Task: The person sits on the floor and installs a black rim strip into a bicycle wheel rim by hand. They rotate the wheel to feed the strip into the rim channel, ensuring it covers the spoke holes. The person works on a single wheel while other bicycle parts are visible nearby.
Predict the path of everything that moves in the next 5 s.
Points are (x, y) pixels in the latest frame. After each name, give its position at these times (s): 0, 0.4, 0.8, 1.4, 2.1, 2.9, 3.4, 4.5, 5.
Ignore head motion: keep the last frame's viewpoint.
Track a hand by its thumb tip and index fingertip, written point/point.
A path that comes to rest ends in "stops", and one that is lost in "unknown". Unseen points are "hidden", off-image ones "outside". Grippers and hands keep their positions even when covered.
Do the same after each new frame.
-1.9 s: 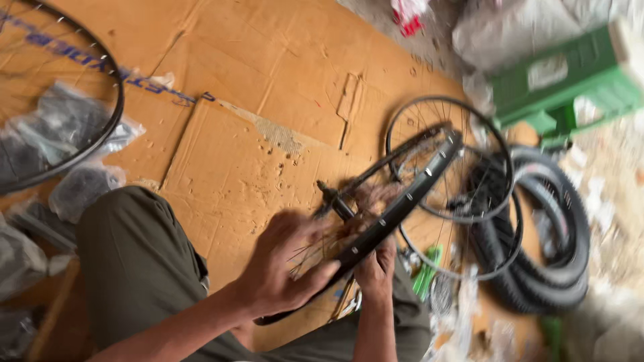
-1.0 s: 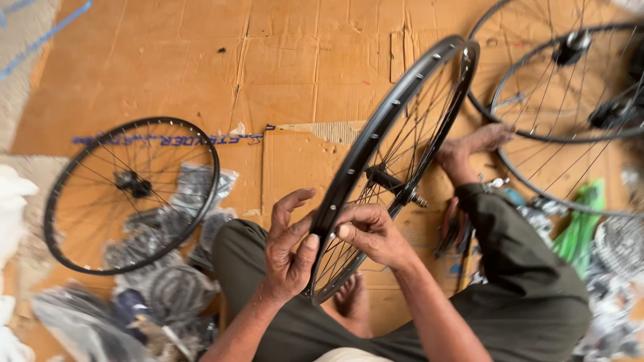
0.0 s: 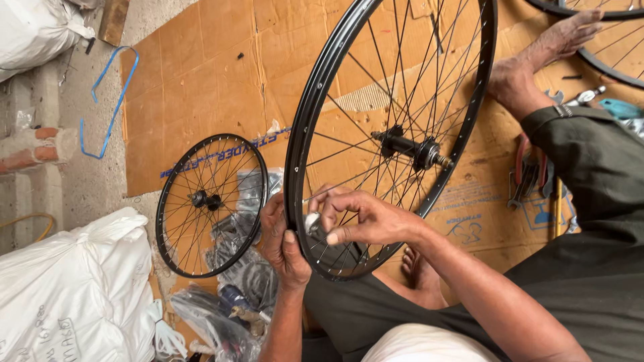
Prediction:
black spoked bicycle wheel: (404, 146) (401, 144) (380, 146) (355, 145) (341, 180) (343, 173) (342, 176) (339, 181) (339, 168)
round silver spoke wrench: (313, 221) (316, 220) (319, 224) (341, 219) hidden hidden hidden hidden (345, 218)
left hand: (290, 233)/(295, 205) (295, 233)/(295, 201) (292, 234)/(291, 202) (305, 226)/(306, 198) (310, 235)/(292, 213) (306, 237)/(297, 214) stops
right hand: (328, 247)/(330, 232) (325, 236)/(319, 206) (318, 225)/(319, 210) (338, 217)/(335, 187) (349, 208)/(346, 194) (365, 210)/(363, 186) (366, 211)/(361, 188) (355, 225)/(362, 200) (341, 221)/(338, 203)

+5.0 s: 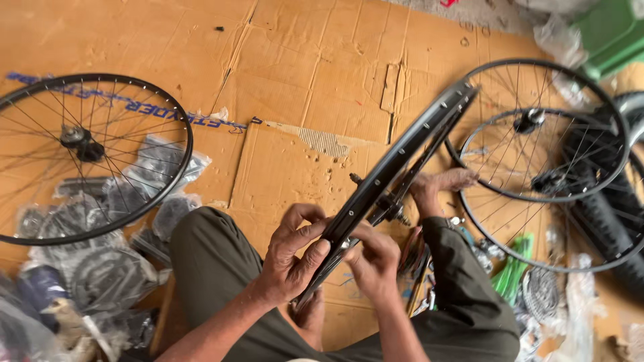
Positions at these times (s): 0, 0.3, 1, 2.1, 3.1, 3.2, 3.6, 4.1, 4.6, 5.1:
black spoked bicycle wheel: (380, 199) (391, 201) (397, 204) (380, 196) (369, 200) (372, 201) (371, 201) (370, 199) (371, 203) (370, 205)
left hand: (330, 245)/(339, 220) (332, 245)/(341, 220) (324, 248)/(334, 224) (333, 245)/(344, 217) (342, 248)/(346, 220) (342, 248)/(346, 220) (344, 248)/(348, 218) (341, 250)/(346, 218) (343, 251)/(349, 221) (338, 256)/(335, 226)
right hand: (345, 244)/(343, 227) (350, 236)/(340, 232) (342, 283)/(343, 247) (349, 249)/(353, 242) (372, 253)/(373, 243) (365, 244)/(376, 230) (367, 246)/(372, 230) (378, 251)/(379, 235) (362, 250)/(375, 228) (374, 247)/(371, 242)

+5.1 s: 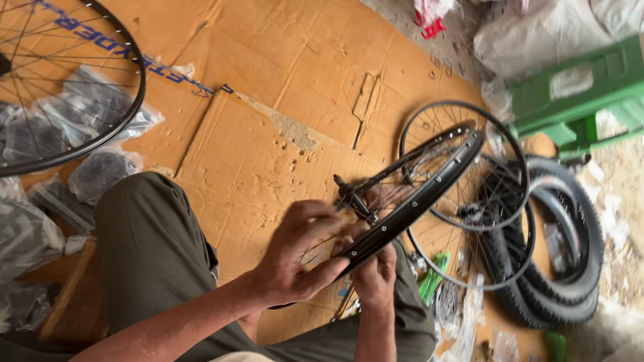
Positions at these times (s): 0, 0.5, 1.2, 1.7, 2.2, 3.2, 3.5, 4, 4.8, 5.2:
black spoked bicycle wheel: (367, 211) (366, 206) (380, 202) (385, 203) (398, 201) (406, 205) (406, 202) (418, 211) (421, 191) (378, 146)
round silver spoke wrench: hidden hidden hidden (327, 231) (350, 226) hidden hidden hidden (371, 265) (373, 282)
left hand: (341, 260)/(343, 230) (343, 242)/(354, 212) (348, 235)/(357, 207) (350, 230)/(349, 200) (352, 226)/(354, 213) (358, 225)/(360, 215) (357, 229)/(360, 214) (374, 241)/(369, 231) (404, 172)/(402, 152) (382, 55)/(375, 61)
right hand: (356, 250)/(351, 244) (341, 229)/(338, 218) (325, 229)/(331, 213) (313, 229)/(316, 212) (347, 236)/(346, 212) (260, 273)/(263, 269) (338, 267)/(344, 262) (381, 249)/(382, 224) (367, 267)/(375, 256) (372, 288)/(379, 280)

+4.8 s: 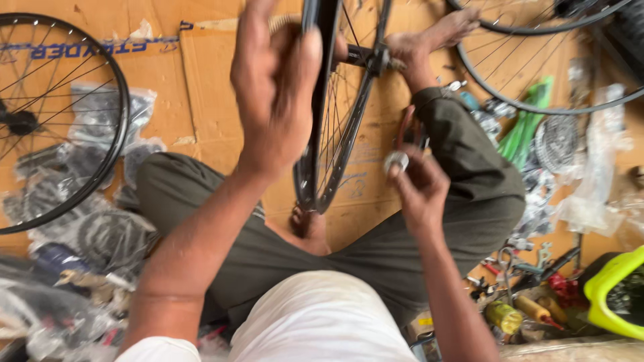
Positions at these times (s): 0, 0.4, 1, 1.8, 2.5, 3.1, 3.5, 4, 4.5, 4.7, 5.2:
black spoked bicycle wheel: (354, 56) (331, 9) (326, 3) (337, 9) (344, 56) (344, 87) (334, 81) (323, 95) (314, 91) (310, 91) (311, 95)
round silver spoke wrench: (396, 162) (409, 177) (428, 135) (414, 155) (374, 129) (292, 138) (292, 156) hidden hidden hidden hidden
left hand: (308, 44)/(296, 11) outside outside outside (264, 88)/(259, 33) (263, 154)/(260, 103) (269, 160)/(267, 108) (268, 168)/(267, 114) (269, 161)/(267, 135) (275, 162)/(273, 141) (286, 160)/(289, 140)
right hand: (391, 166)/(399, 150) (408, 185)/(416, 173) (423, 141)/(438, 132) (431, 152)/(428, 143) (383, 131)/(379, 112) (294, 133)/(295, 115) (295, 158)/(281, 126) (307, 143)/(297, 128) (310, 159)/(305, 131) (327, 136)/(321, 129) (327, 121)/(326, 113)

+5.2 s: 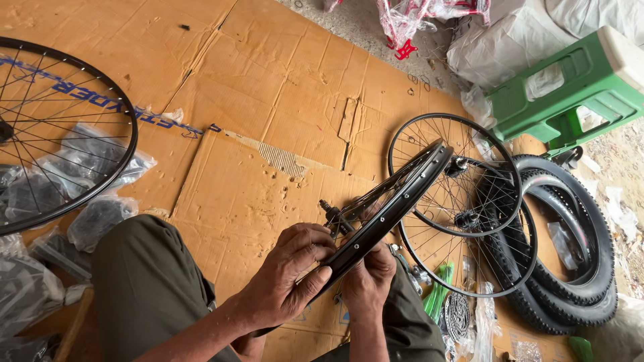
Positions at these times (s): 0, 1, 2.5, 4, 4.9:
black spoked bicycle wheel: (354, 233) (356, 239) (357, 236) (344, 244) (343, 244)
left hand: (332, 272)/(335, 258) (327, 276)/(332, 262) (315, 270)/(329, 239) (326, 266)/(338, 239) (329, 270)/(343, 239)
right hand: (353, 253)/(351, 247) (349, 257)/(343, 247) (314, 275)/(313, 246) (342, 272)/(344, 234) (341, 262)/(334, 243)

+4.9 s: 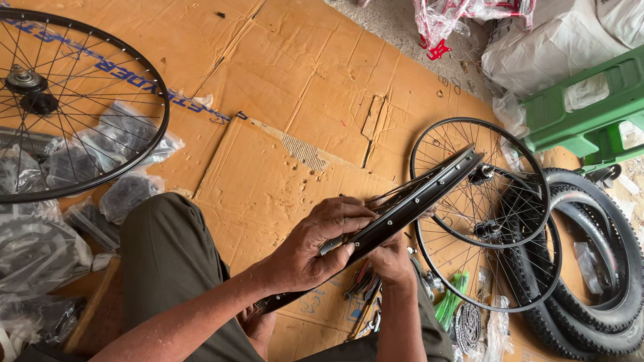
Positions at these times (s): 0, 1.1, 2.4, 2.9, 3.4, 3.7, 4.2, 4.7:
black spoked bicycle wheel: (370, 229) (391, 222) (403, 215) (408, 224) (403, 230) (402, 232) (399, 229) (408, 232)
round silver spoke wrench: hidden (334, 249) (335, 239) (334, 244) (319, 247) (321, 245) (312, 244) (342, 253)
left hand: (357, 252)/(372, 223) (335, 241)/(357, 216) (330, 236)/(343, 202) (320, 236)/(340, 210) (306, 232)/(319, 205) (305, 231)/(317, 203) (307, 233)/(320, 205) (311, 242)/(320, 210)
right hand: (366, 248)/(359, 229) (330, 250)/(324, 238) (333, 255)/(336, 240) (331, 264)/(342, 234) (329, 255)/(318, 243) (320, 257)/(327, 237) (308, 254)/(321, 232) (340, 284)/(352, 265)

